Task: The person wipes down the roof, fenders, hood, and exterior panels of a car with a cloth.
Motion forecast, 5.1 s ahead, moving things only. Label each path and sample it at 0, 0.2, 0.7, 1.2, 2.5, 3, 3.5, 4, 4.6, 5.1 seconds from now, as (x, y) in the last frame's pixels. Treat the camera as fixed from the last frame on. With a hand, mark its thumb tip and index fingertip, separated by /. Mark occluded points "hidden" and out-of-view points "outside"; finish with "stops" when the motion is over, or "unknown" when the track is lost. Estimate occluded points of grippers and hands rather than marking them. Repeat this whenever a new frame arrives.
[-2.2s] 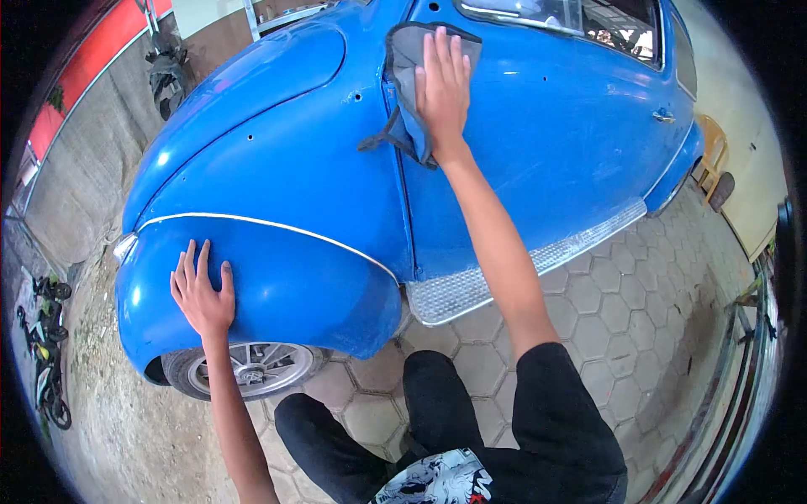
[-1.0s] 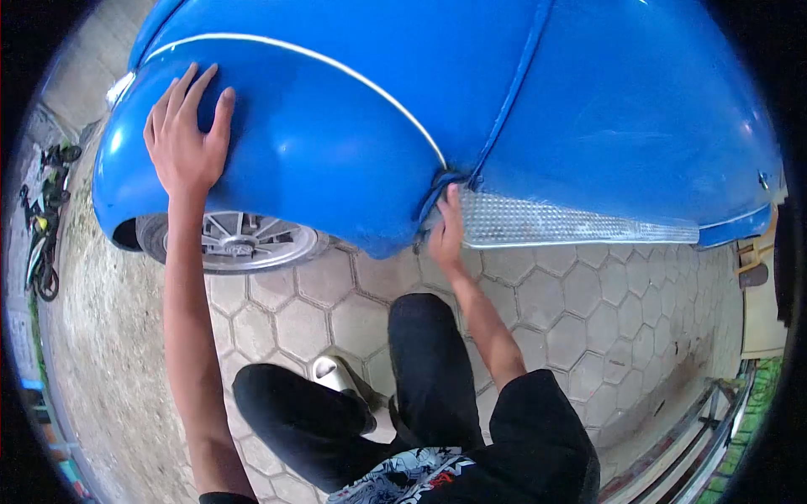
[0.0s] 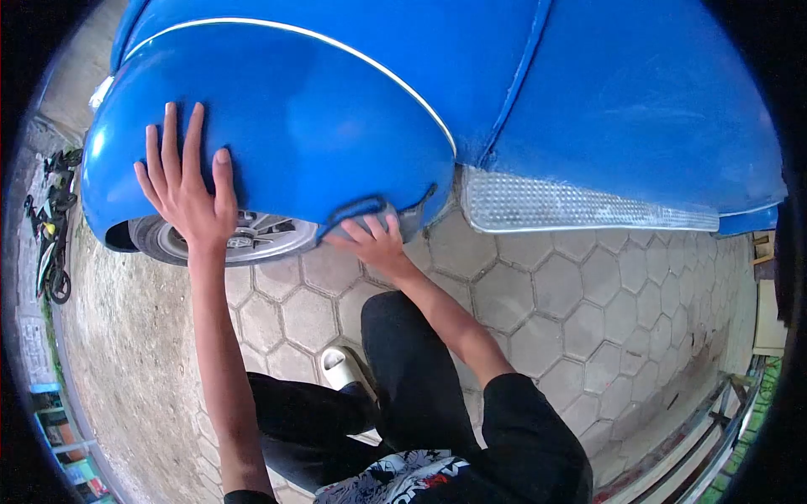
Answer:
grey and blue microfiber cloth: (368, 218) (387, 224) (397, 219) (431, 196) (383, 233) (217, 179) (59, 206) (71, 168) (82, 140) (86, 161)
left hand: (221, 145)/(202, 102) (221, 148)/(200, 104) (223, 150)/(202, 105) (224, 146)/(201, 104) (178, 178)/(164, 139) (94, 220)/(78, 205) (66, 248)/(62, 239) (74, 167)/(71, 159) (83, 171)/(91, 138) (78, 206)/(83, 170)
right hand: (337, 236)/(323, 231) (359, 241)/(351, 235) (356, 239)/(366, 217) (427, 194)/(440, 168) (367, 229)/(418, 218) (185, 213)/(163, 167) (41, 189)/(53, 190) (67, 144)/(75, 138) (68, 146)/(76, 130) (75, 180)/(79, 154)

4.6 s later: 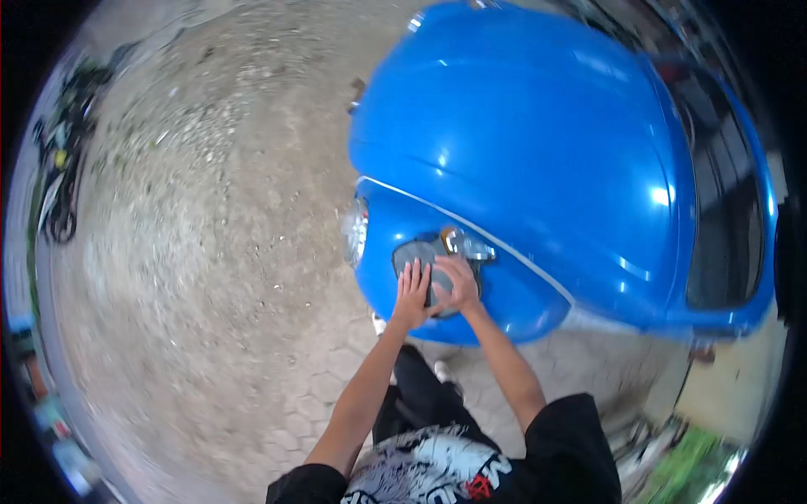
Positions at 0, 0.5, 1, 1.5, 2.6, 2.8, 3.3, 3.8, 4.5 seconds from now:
grey and blue microfiber cloth: (434, 273) (419, 280) (393, 301) (380, 301) (342, 269) (347, 269) (355, 285) (387, 318) (363, 305)
left hand: (442, 304)/(427, 263) (378, 302)/(404, 282) (330, 291)/(351, 274) (343, 258)/(355, 248) (321, 236)/(351, 224) (315, 252)/(337, 230) unknown
right hand: (433, 283)/(437, 268) (417, 301)/(436, 289) (411, 314)/(433, 325) (386, 295)/(402, 306) (327, 251)/(357, 251) (330, 260)/(355, 260) (352, 258)/(368, 260) (400, 335)/(425, 340) (377, 318)/(394, 330)

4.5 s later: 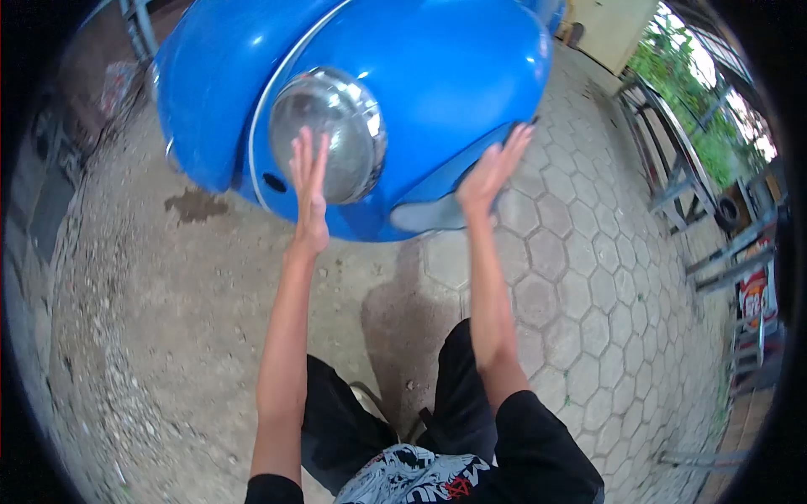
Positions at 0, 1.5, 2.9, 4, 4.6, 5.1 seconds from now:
grey and blue microfiber cloth: (460, 189) (387, 230) (407, 73) outside outside (178, 24)
left hand: (317, 196)/(322, 132) (256, 208)/(253, 201) (308, 154)/(288, 122) outside outside (190, 10)/(183, 15)
right hand: (497, 145)/(523, 125) (359, 237)/(329, 222) (368, 11)/outside outside outside outside

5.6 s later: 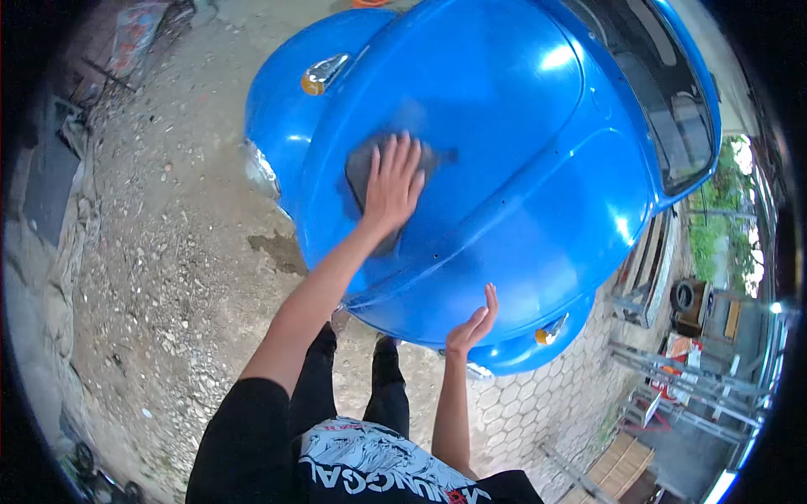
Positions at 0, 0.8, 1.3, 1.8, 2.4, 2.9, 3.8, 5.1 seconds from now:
grey and blue microfiber cloth: (386, 186) (429, 252) (455, 229) (421, 287) (441, 309) (482, 318) (478, 330) (481, 353)
left hand: (422, 176)/(417, 143) (456, 268)/(476, 249) (490, 232)/(506, 214) (439, 309)/(458, 305) (472, 278)/(490, 254) stops
right hand: (487, 306)/(487, 285) (477, 368)/(482, 347) (435, 392)/(442, 377) (423, 367)/(429, 353) (455, 309)/(472, 319) (496, 312)/(514, 320) (482, 323)/(506, 332) (482, 332)/(503, 336)

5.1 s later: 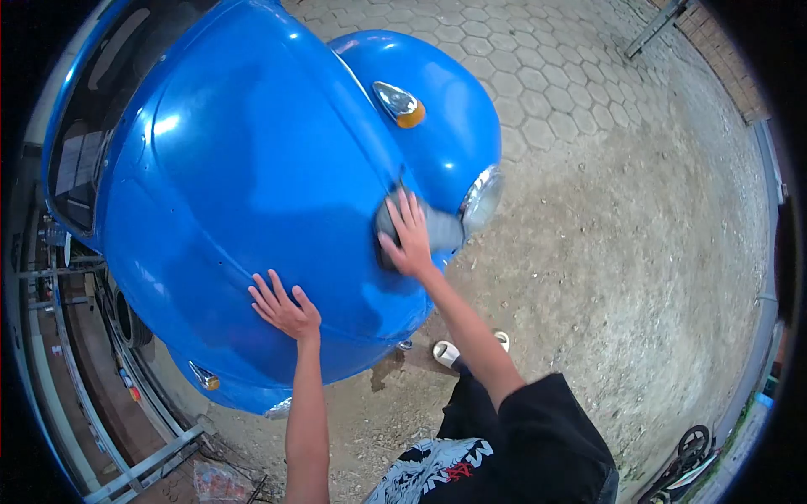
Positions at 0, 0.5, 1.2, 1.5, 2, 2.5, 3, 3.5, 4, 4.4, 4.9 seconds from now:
grey and blue microfiber cloth: (414, 231) (410, 187) (429, 278) (405, 266) (425, 308) (384, 324) (407, 332) (381, 346) (339, 321) (400, 347) (359, 333)
right hand: (380, 236)/(389, 200) (374, 182)/(388, 146) (410, 275)/(419, 249) (390, 254)/(378, 235) (412, 305)/(416, 287) (347, 339)/(334, 332) (385, 341)/(374, 340) (356, 350)/(344, 351) (306, 333)/(288, 327) (381, 351)/(372, 349) (325, 345)/(310, 342)

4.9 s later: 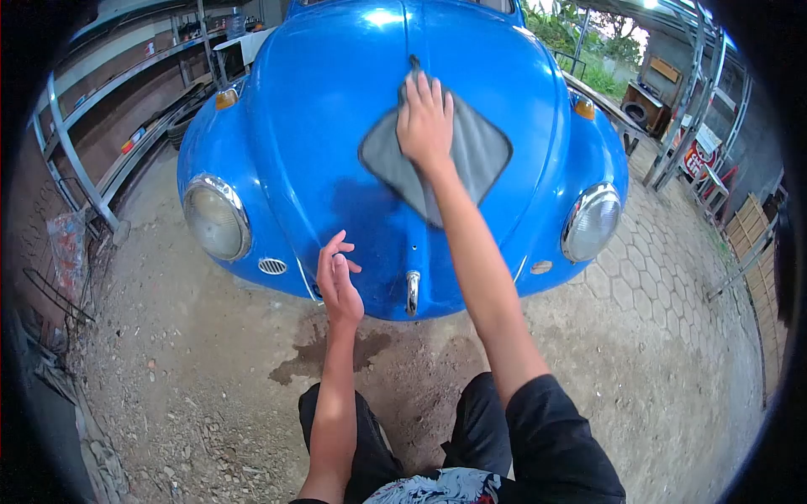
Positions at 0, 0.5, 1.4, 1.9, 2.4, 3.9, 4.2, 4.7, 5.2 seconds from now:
grey and blue microfiber cloth: (436, 151) (475, 259) (467, 268) (462, 300) (533, 206) (496, 303) (462, 320) (476, 307) (464, 293)
left hand: (336, 254)/(343, 232) (375, 256)/(383, 240) (373, 245)/(369, 226) (408, 252)/(394, 225) (440, 252)/(428, 218) (466, 264)/(447, 219) (464, 259)/(448, 217) (463, 262)/(441, 215) (446, 264)/(434, 219)
right hand: (407, 107)/(412, 78) (452, 235)/(469, 206) (433, 248)/(450, 219) (429, 288)/(442, 268) (551, 166)/(570, 155) (510, 274)/(524, 263) (485, 297)/(495, 289) (479, 293)/(498, 287) (429, 272)/(446, 254)

